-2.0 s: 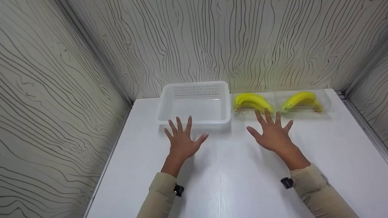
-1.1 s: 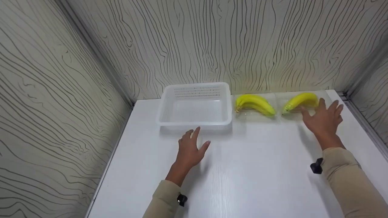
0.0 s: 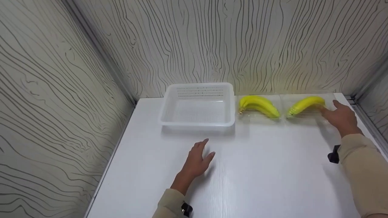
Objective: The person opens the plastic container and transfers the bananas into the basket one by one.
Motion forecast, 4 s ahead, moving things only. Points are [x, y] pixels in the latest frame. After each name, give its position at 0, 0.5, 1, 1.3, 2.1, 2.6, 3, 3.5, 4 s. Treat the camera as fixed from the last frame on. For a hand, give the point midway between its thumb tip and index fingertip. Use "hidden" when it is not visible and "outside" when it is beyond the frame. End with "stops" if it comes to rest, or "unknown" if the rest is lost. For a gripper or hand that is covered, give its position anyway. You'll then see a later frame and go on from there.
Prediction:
clear plastic clamshell container: [309, 107] [314, 113] [319, 125] [315, 133] [287, 147] [263, 150] [249, 152] [241, 155] [240, 157]
yellow banana: [307, 102] [313, 110] [318, 122] [314, 130] [287, 144] [261, 146] [249, 147] [243, 150] [241, 151]
left hand: [216, 150] [220, 150] [223, 148] [227, 149] [244, 150] [250, 154] [248, 158] [246, 160] [243, 161]
right hand: [333, 108] [340, 116] [346, 129] [343, 136] [313, 149] [282, 151] [267, 154] [259, 157] [257, 159]

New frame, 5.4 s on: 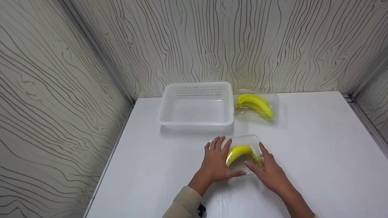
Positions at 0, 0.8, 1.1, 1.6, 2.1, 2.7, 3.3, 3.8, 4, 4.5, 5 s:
left hand: [243, 160] [242, 159] [242, 159] [247, 160] [253, 160] [259, 160] [259, 160] unknown
right hand: [257, 157] [263, 161] stops

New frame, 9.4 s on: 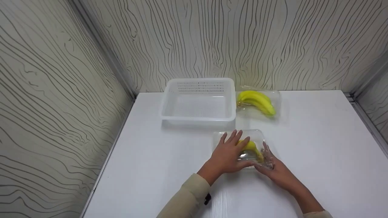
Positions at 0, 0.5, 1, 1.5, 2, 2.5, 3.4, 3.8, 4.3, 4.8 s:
left hand: [257, 155] [249, 153] [247, 152] unknown

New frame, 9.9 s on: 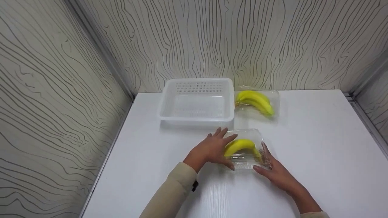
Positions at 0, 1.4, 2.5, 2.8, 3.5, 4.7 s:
left hand: [241, 157] [229, 120] [226, 128] [247, 151] [246, 155] [246, 157]

